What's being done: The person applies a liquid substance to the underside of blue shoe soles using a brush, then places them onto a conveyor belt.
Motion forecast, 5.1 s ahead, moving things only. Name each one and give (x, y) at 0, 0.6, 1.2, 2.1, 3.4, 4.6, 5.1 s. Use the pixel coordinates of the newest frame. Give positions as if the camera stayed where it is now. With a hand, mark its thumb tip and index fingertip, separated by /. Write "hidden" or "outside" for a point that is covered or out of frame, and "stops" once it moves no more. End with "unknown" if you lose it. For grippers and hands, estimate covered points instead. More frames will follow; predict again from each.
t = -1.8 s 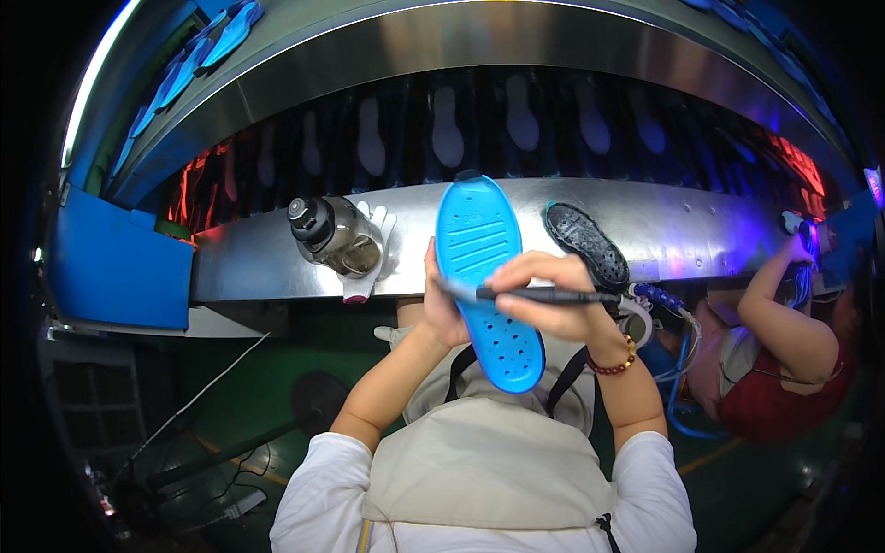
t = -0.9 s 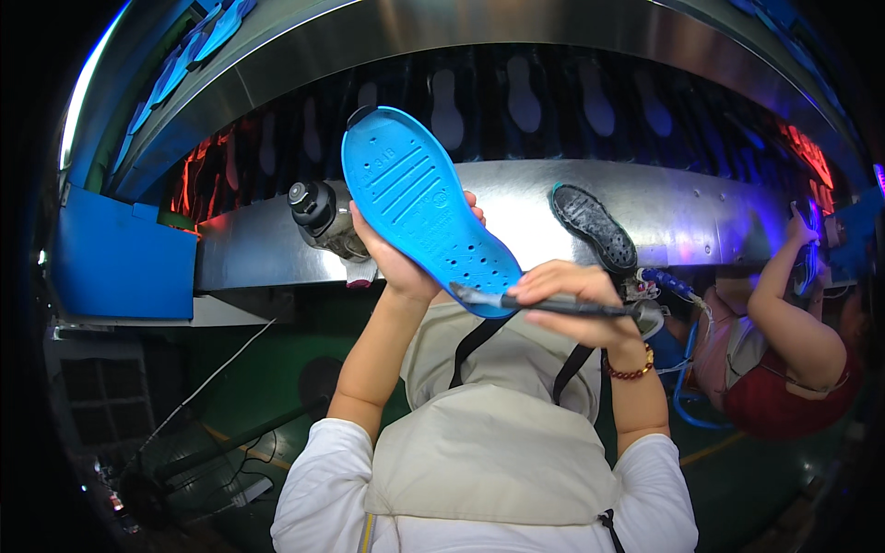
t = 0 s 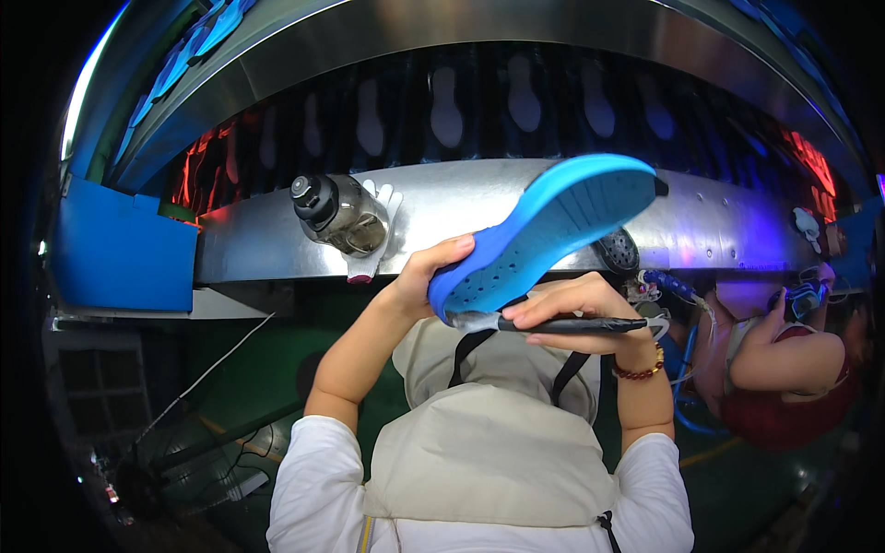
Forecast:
black-handled glue brush: (550, 325) (577, 309) (583, 301) (552, 350) (578, 282) (602, 300) (595, 234)
blue shoe sole: (542, 232) (520, 277) (451, 248) (459, 243) (495, 164) (526, 274) (526, 239)
left hand: (465, 237)/(514, 238) (474, 252)/(505, 271) (394, 206)/(454, 207) (380, 200)/(477, 183) (418, 194)/(480, 173) (495, 248)/(515, 266) (473, 221)/(512, 230)
right hand: (538, 340)/(525, 322) (562, 331)/(546, 318) (573, 312)/(565, 290) (532, 347)/(524, 332) (561, 304)/(561, 282) (587, 315)/(575, 303) (584, 243)/(573, 235)

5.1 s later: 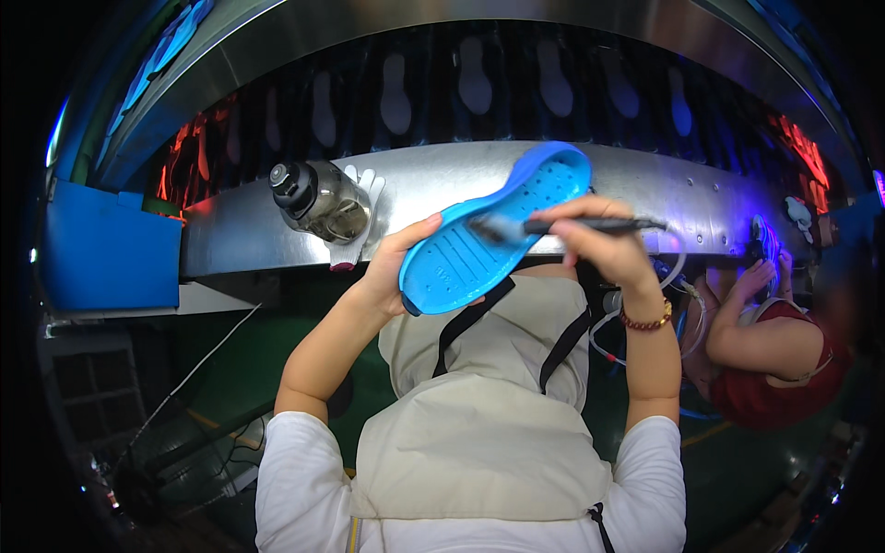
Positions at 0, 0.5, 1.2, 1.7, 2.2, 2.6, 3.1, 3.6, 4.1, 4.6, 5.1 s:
black-handled glue brush: (564, 225) (530, 291) (566, 248) (570, 248) (606, 250) (597, 249) (546, 220) (552, 237) (550, 296) (552, 286) (560, 277)
blue shoe sole: (495, 229) (455, 185) outside outside outside outside hidden hidden hidden hidden hidden
blue shoe sole: hidden hidden outside outside outside (429, 208) (511, 253) (490, 257) (473, 233) (436, 194) (434, 180)
left hand: (441, 214)/(483, 219) (382, 177)/(432, 174) outside outside outside (389, 208)/(457, 199) (455, 228)/(521, 228) (430, 220)/(511, 224) (404, 206)/(498, 204) (355, 193)/(457, 163) (351, 171)/(454, 141)
right hand: (553, 235)/(542, 227) (530, 281)/(518, 264) (573, 244)/(563, 239) (574, 243)/(565, 236) (601, 248)/(593, 229) (594, 259)/(589, 235) (529, 223)/(526, 207) (538, 262)/(531, 240) (534, 304)/(523, 283) (542, 296)/(534, 276) (558, 298)/(549, 275)

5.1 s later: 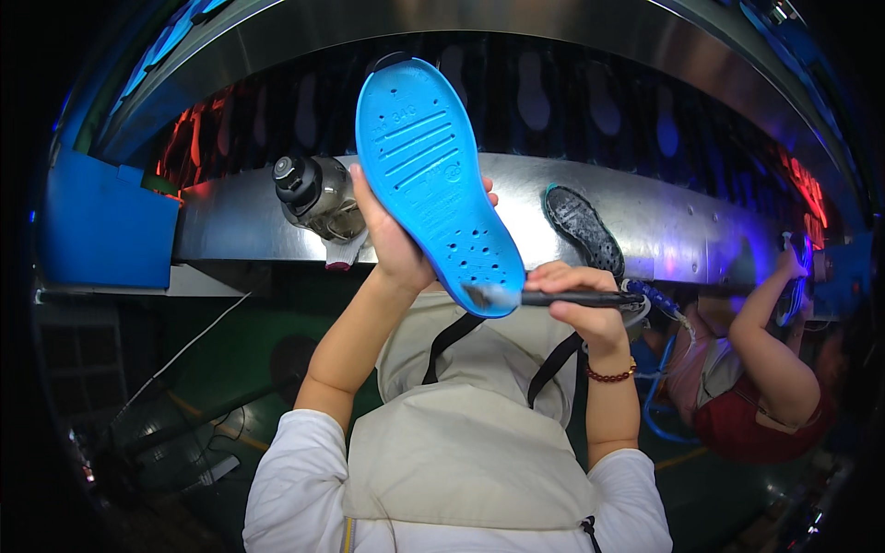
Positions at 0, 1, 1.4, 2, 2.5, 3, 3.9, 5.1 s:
black-handled glue brush: (556, 297) (564, 339) (590, 328) (556, 278) (560, 295) (535, 359) (565, 297) (566, 349)
blue shoe sole: (436, 187) (519, 289) (498, 274) (495, 266) (476, 258) (455, 230) (509, 170) (538, 293)
left hand: (352, 169)/(459, 149) (491, 261)/(513, 272) (456, 246)/(484, 259) (434, 204)/(514, 217) (411, 204)/(493, 207) (382, 177)/(471, 169) (431, 198)/(499, 186) (513, 259)/(530, 276)
right hand: (552, 318)/(544, 295) (557, 353)/(543, 338) (576, 333)/(565, 316) (544, 285)/(541, 267) (536, 323)/(529, 306) (530, 360)/(520, 345) (546, 326)/(549, 300) (560, 360)/(545, 347)

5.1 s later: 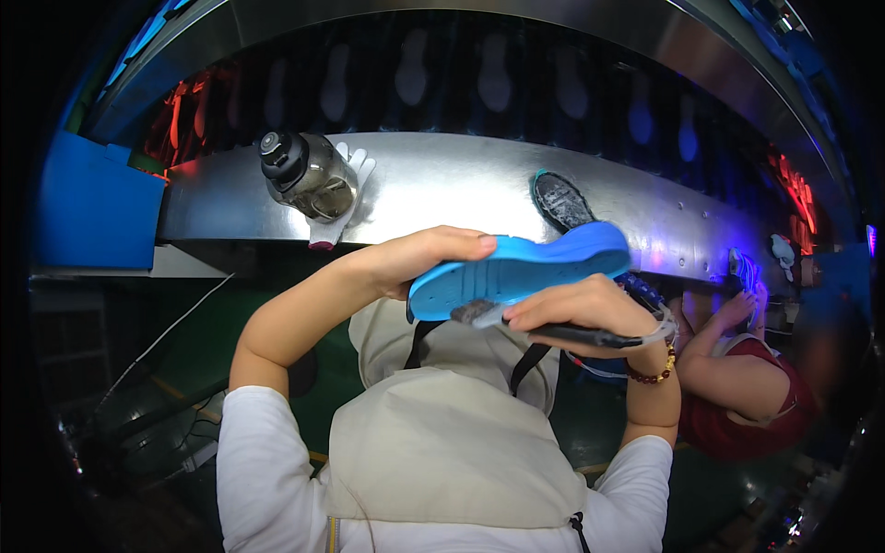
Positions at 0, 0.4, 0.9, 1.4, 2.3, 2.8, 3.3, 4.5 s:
black-handled glue brush: (546, 328) (576, 323) (570, 295) (549, 285) (578, 272) (589, 282) (596, 274) (538, 206)
blue shoe sole: (519, 271) (498, 278) (492, 258) (486, 226) outside outside outside hidden
blue shoe sole: hidden hidden hidden hidden outside outside outside (499, 245)
left hand: (493, 234)/(511, 255) (483, 242)/(490, 260) (453, 230)/(482, 241) (438, 215)/(478, 212) outside outside outside (448, 211)/(519, 224)
right hand: (540, 340)/(525, 325) (567, 327)/(552, 313) (555, 310)/(542, 287) (538, 277)/(535, 259) (585, 270)/(577, 260) (593, 280)/(585, 270) (598, 270)/(591, 259) (523, 205)/(522, 192)

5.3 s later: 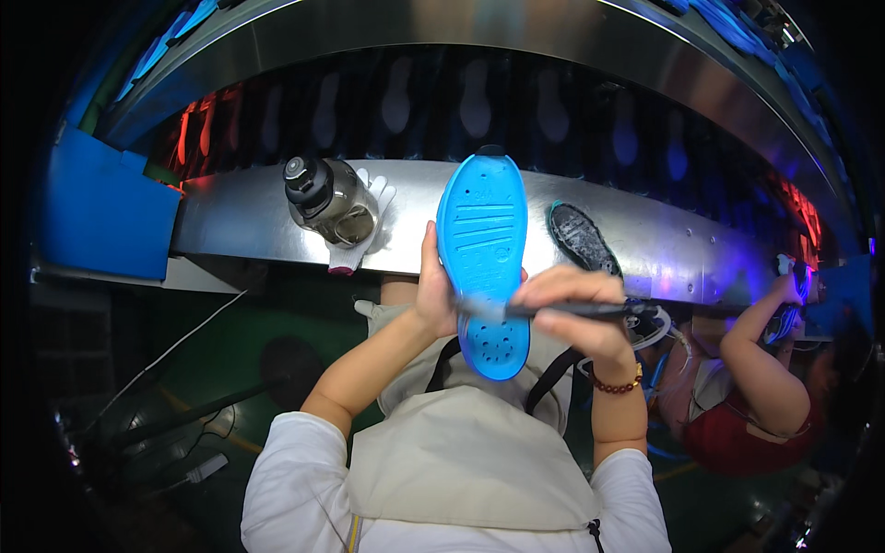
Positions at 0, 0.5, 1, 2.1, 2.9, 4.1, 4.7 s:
black-handled glue brush: (546, 310) (549, 337) (549, 307) (580, 333) (547, 283) (561, 346) (552, 326)
blue shoe sole: (484, 263) (455, 228) (461, 205) (515, 295) (477, 251) (454, 222) (510, 193)
left hand: (428, 219)/(511, 229) (381, 205)/(490, 202) (384, 181)/(487, 175) (479, 265)/(500, 285) (431, 200)/(502, 210) (388, 172)/(491, 176) (453, 213)/(510, 203)
right hand: (533, 316)/(526, 295) (532, 342)/(527, 324) (548, 318)/(541, 299) (567, 361)/(555, 345) (537, 294)/(533, 269) (548, 360)/(548, 345) (538, 335)/(542, 319)

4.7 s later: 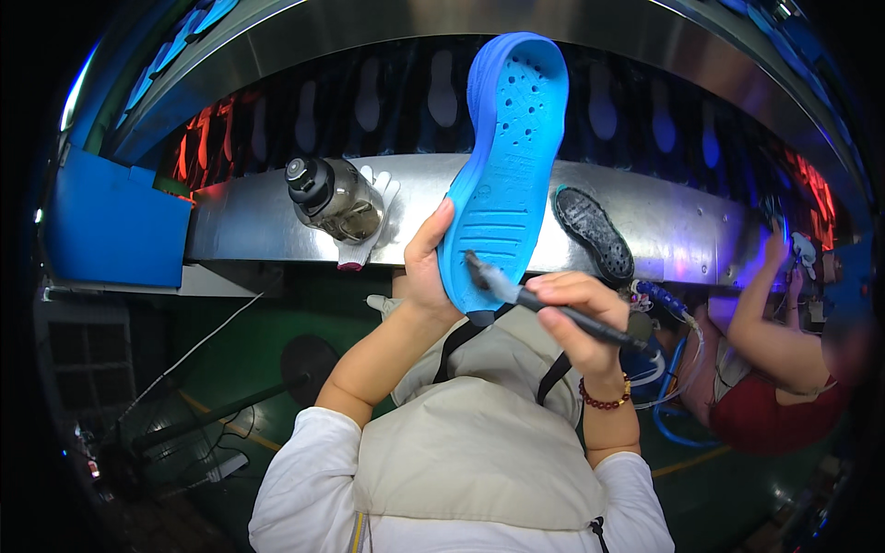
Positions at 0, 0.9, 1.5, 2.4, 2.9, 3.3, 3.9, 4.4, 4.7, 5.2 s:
black-handled glue brush: (550, 307) (555, 351) (590, 334) (618, 268) (608, 279) (622, 286) (599, 258) (538, 299) (583, 258) (573, 296)
blue shoe sole: (503, 177) (556, 263) (517, 290) (409, 68) outside stops
blue shoe sole: hidden hidden hidden outside outside outside (510, 249) (496, 241) (511, 258) (521, 258)
left hand: (445, 200)/(503, 186) (511, 231)/(538, 244) (500, 268)/(511, 272) (314, 81)/(395, 63) outside outside (463, 213)/(534, 234) (449, 208)/(514, 219) (456, 217)/(536, 236) (456, 212)/(524, 212)
right hand: (538, 316)/(540, 299) (539, 361)/(531, 343) (571, 348)/(563, 331) (618, 265)/(609, 254) (608, 274)/(603, 262) (621, 289)/(623, 269) (596, 254)/(593, 242) (521, 293)/(523, 282) (565, 261)/(563, 241) (540, 304)/(539, 280)

